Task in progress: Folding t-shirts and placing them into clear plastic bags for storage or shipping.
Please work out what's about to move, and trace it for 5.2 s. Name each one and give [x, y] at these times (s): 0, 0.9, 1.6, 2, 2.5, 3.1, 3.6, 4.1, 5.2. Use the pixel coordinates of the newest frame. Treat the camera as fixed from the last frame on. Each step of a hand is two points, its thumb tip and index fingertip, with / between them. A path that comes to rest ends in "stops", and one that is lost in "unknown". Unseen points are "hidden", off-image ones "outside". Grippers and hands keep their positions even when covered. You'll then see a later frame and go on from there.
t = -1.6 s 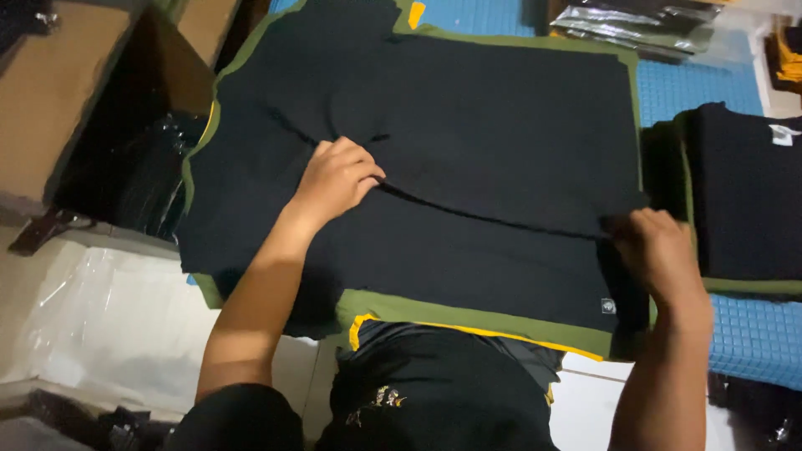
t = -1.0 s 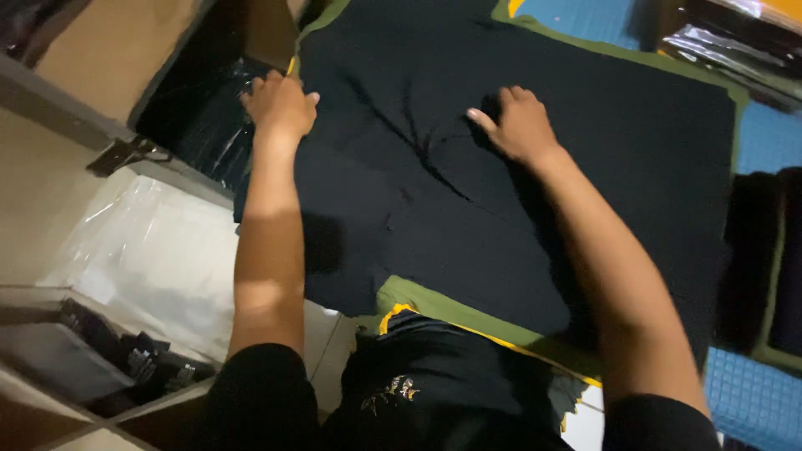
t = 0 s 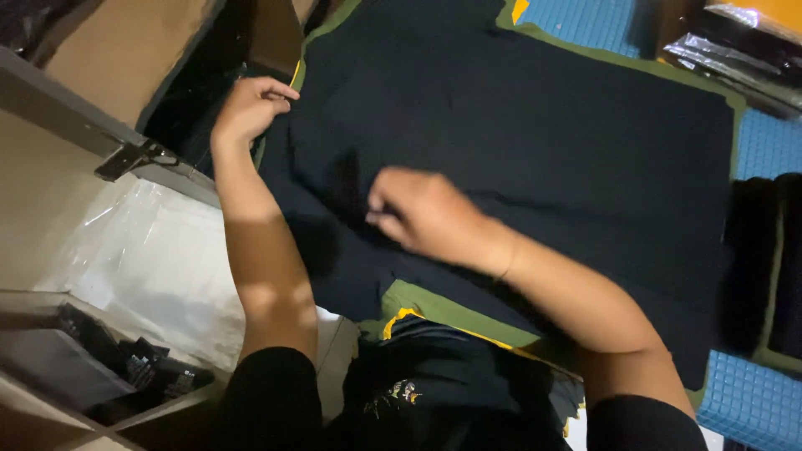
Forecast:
black t-shirt with small hem label: [482, 213] [476, 207] [481, 238] [490, 225] [483, 211] [498, 182] [478, 183] [486, 192] [487, 186]
left hand: [284, 109]/[294, 98] [275, 108]/[287, 100] [419, 205]/[424, 196] [407, 203]/[408, 191] [354, 119]/[339, 115] [367, 79]/[351, 84] [319, 71]/[330, 60] [308, 66]/[319, 63] [307, 69]/[328, 68]
right hand: [378, 216]/[385, 203] [443, 269]/[434, 242] [719, 301]/[718, 266] [723, 330]/[716, 286] [686, 235]/[705, 239] [725, 184]/[737, 191] [613, 188]/[628, 145] [402, 237]/[390, 197] [415, 237]/[395, 203]

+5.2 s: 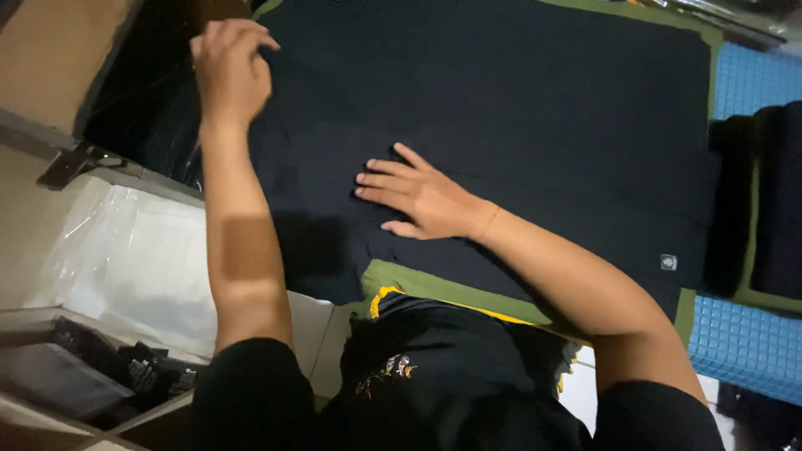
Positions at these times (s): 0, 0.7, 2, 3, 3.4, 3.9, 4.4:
black t-shirt with small hem label: [457, 163] [459, 165] [480, 173] [493, 175] [502, 174] [498, 173] [488, 165]
left hand: [252, 61]/[274, 57] [308, 199]/[320, 198] [307, 117]/[298, 101] [409, 186]/[418, 148] [461, 185]/[479, 142] [510, 207]/[523, 166] [591, 181]/[581, 183]
right hand: [388, 224]/[362, 191] [402, 177]/[404, 176] [417, 147]/[422, 104] [540, 170]/[558, 127] [642, 176]/[686, 147] [701, 194]/[710, 181] [698, 222]/[692, 201]

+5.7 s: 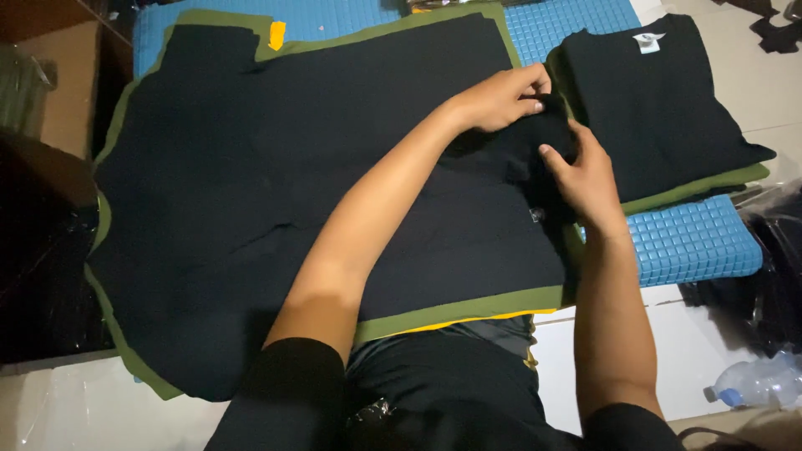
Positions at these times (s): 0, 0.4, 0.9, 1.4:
black t-shirt with small hem label: [376, 200] [383, 206] [344, 206] [330, 209]
left hand: [535, 106]/[538, 94] [445, 196]/[452, 148] [321, 147]/[364, 159] [327, 191]/[324, 169]
right hand: [546, 155]/[565, 132] [556, 153]/[545, 138] [388, 161]/[385, 126] [424, 115]/[423, 91]

